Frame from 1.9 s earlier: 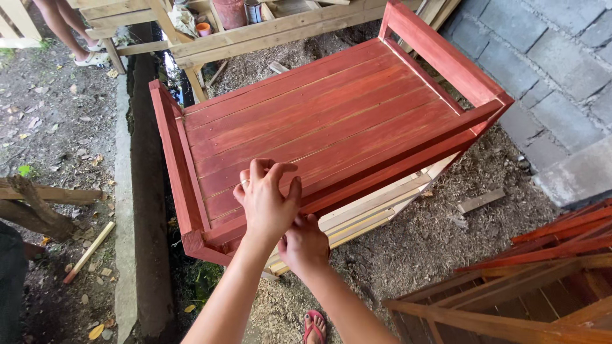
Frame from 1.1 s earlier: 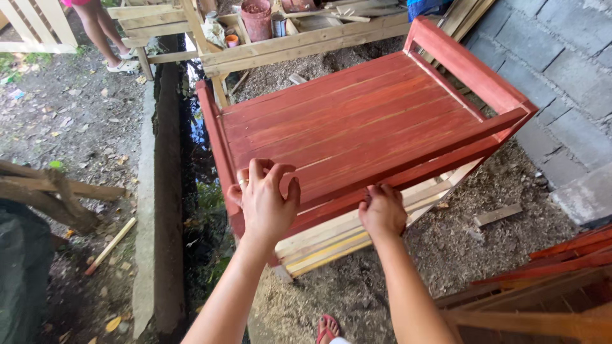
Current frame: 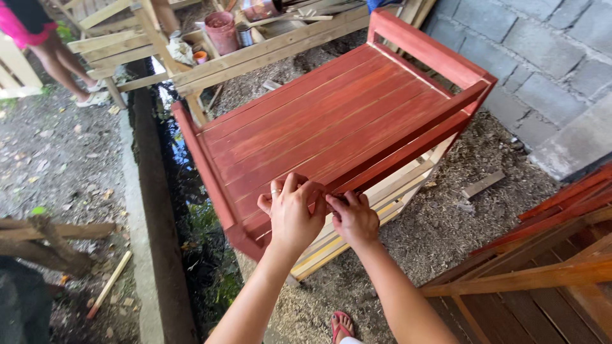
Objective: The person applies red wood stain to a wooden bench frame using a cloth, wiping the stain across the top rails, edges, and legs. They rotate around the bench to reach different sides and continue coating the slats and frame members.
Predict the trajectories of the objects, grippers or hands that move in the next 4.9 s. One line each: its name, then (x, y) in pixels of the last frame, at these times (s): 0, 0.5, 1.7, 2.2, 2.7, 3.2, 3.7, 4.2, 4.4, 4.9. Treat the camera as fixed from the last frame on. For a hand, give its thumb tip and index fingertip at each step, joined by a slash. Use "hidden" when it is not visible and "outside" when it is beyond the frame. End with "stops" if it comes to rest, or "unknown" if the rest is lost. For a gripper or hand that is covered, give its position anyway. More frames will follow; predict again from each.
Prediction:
red-stained cloth: (342, 203) (418, 165) (397, 196) (327, 235) (304, 261) (303, 237) (320, 230) (417, 184) (388, 202) (297, 266)
left hand: (319, 198)/(321, 192) (361, 189)/(362, 173) (358, 197)/(358, 167) (309, 211)/(317, 185) (276, 212)/(284, 183) (265, 205)/(272, 180) (271, 208)/(276, 182) (286, 207)/(291, 181) (282, 210)/(289, 183) (259, 217)/(265, 192)
right hand: (337, 215)/(331, 197) (412, 174)/(410, 151) (393, 179)/(400, 163) (317, 214)/(325, 196) (282, 240)/(288, 219) (293, 227)/(302, 209) (312, 231)/(304, 213) (408, 172)/(411, 154) (381, 185)/(386, 169) (284, 251)/(284, 228)

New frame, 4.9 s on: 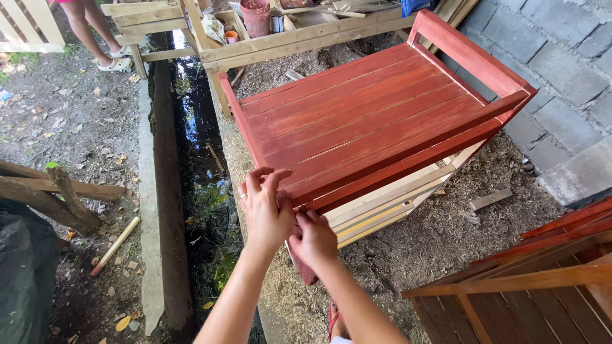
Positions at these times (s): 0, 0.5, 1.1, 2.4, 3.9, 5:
red-stained cloth: (303, 251) (318, 212) (331, 222) (451, 148) (315, 226) (245, 245)
left hand: (279, 197)/(287, 174) (258, 195)/(263, 172) (277, 194)/(282, 169) (318, 193)/(327, 168) (291, 218)/(292, 210) (241, 221)/(236, 229)
right hand: (292, 236)/(295, 214) (309, 206)/(309, 182) (317, 216)/(311, 190) (445, 156)/(446, 129) (313, 219)/(316, 190) (257, 245)/(261, 226)

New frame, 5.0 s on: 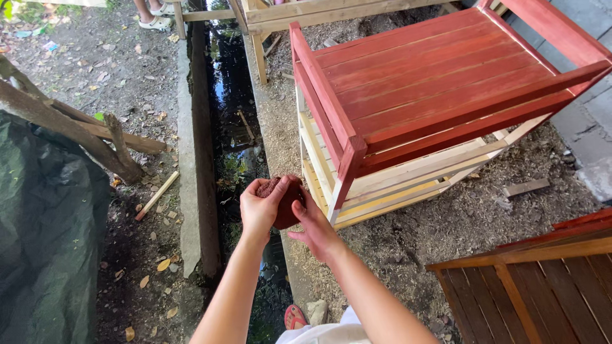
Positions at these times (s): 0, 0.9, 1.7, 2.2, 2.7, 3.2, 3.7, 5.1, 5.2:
red-stained cloth: (285, 202) (325, 178) (275, 117) (233, 96) (208, 76) (223, 75) (292, 79) (386, 166) (385, 175)
left hand: (285, 178)/(278, 186) (282, 174)/(285, 176) (245, 113)/(256, 120) (207, 74)/(226, 91) (189, 51)/(207, 67) (211, 48)/(214, 60) (289, 49)/(295, 62) (412, 149)/(418, 169) (412, 158)/(417, 180)
right hand: (299, 202)/(298, 188) (343, 163)/(334, 159) (291, 99)/(277, 101) (250, 79)/(240, 80) (222, 64)/(219, 65) (240, 68)/(238, 67) (310, 79)/(307, 79) (374, 184)/(376, 188) (365, 193)/(371, 198)

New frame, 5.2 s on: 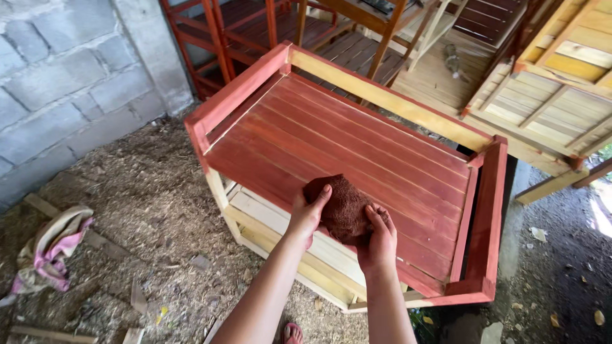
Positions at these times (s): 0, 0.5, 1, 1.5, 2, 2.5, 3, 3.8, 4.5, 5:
red-stained cloth: (341, 207) (343, 214) (348, 167) (344, 113) (370, 128) (319, 112) (432, 167) (317, 106) (322, 105) (321, 114)
left hand: (327, 187)/(319, 186) (347, 175)/(337, 178) (331, 149)/(326, 140) (307, 166)/(308, 156) (320, 148)/(317, 139) (303, 157)/(300, 144) (310, 147)/(308, 137) (296, 164)/(295, 158) (299, 159)/(298, 152) (303, 156)/(302, 151)
right hand: (373, 210)/(370, 205) (378, 198)/(338, 188) (368, 153)/(352, 147) (338, 130)/(330, 120) (363, 143)/(354, 134) (312, 131)/(306, 123) (413, 177)/(406, 167) (311, 123)/(308, 110) (308, 114)/(304, 98) (316, 132)/(313, 122)

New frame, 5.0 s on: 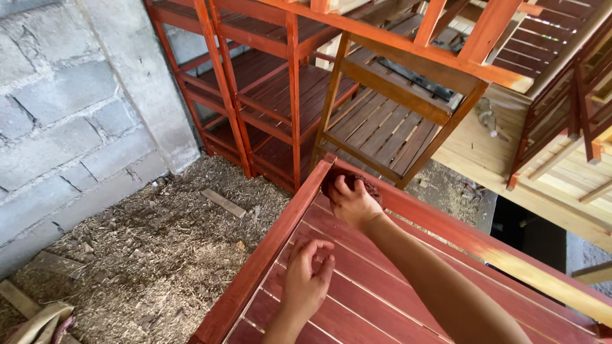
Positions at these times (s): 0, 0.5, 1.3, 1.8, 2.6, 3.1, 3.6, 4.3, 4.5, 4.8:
red-stained cloth: (346, 186) (348, 186) (348, 184) (413, 212) (500, 273) (434, 248) (403, 240) (405, 247) (377, 237) (484, 295)
left hand: (332, 257)/(330, 248) (335, 255)/(335, 247) (340, 257)/(339, 248) (380, 267)/(380, 260) (381, 262)/(382, 253) (369, 252)/(374, 246) (363, 250)/(367, 243) (349, 238)/(354, 231) (364, 235)/(368, 228) (389, 254)/(394, 248)
right hand: (341, 208)/(337, 194) (341, 206)/(336, 195) (341, 205)/(333, 192) (408, 230)/(397, 210) (494, 259)/(521, 267) (431, 242)/(457, 243) (428, 241)/(444, 261) (433, 256)/(438, 273) (404, 237)/(410, 251) (525, 301)/(528, 298)

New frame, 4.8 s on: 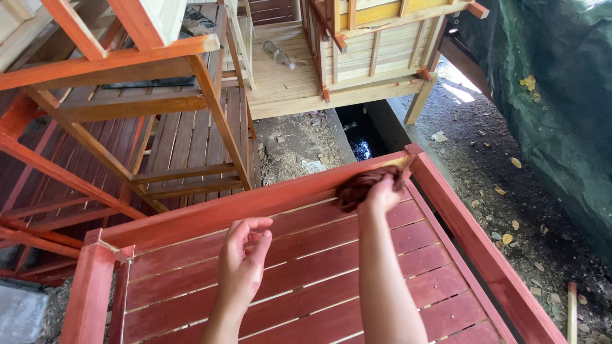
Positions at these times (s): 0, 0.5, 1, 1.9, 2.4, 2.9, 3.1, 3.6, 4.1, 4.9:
red-stained cloth: (365, 187) (312, 208) (367, 192) (361, 190) (345, 198) (344, 199) (370, 181) (371, 188) (365, 194) (377, 182)
left hand: (270, 232)/(271, 223) (306, 193)/(306, 186) (265, 218)/(265, 209) (306, 189)/(299, 165) (305, 183)/(288, 165) (303, 183)/(291, 167) (303, 182)/(290, 168) (304, 183)/(289, 169) (305, 183)/(291, 170) (315, 180)/(299, 167)
right hand: (384, 170)/(387, 166) (327, 192)/(327, 189) (393, 172)/(402, 178) (369, 175)/(380, 178) (356, 184)/(367, 180) (357, 181)/(367, 177) (365, 177)/(379, 174) (379, 175)/(387, 174) (382, 176)/(387, 176) (389, 165)/(395, 167)

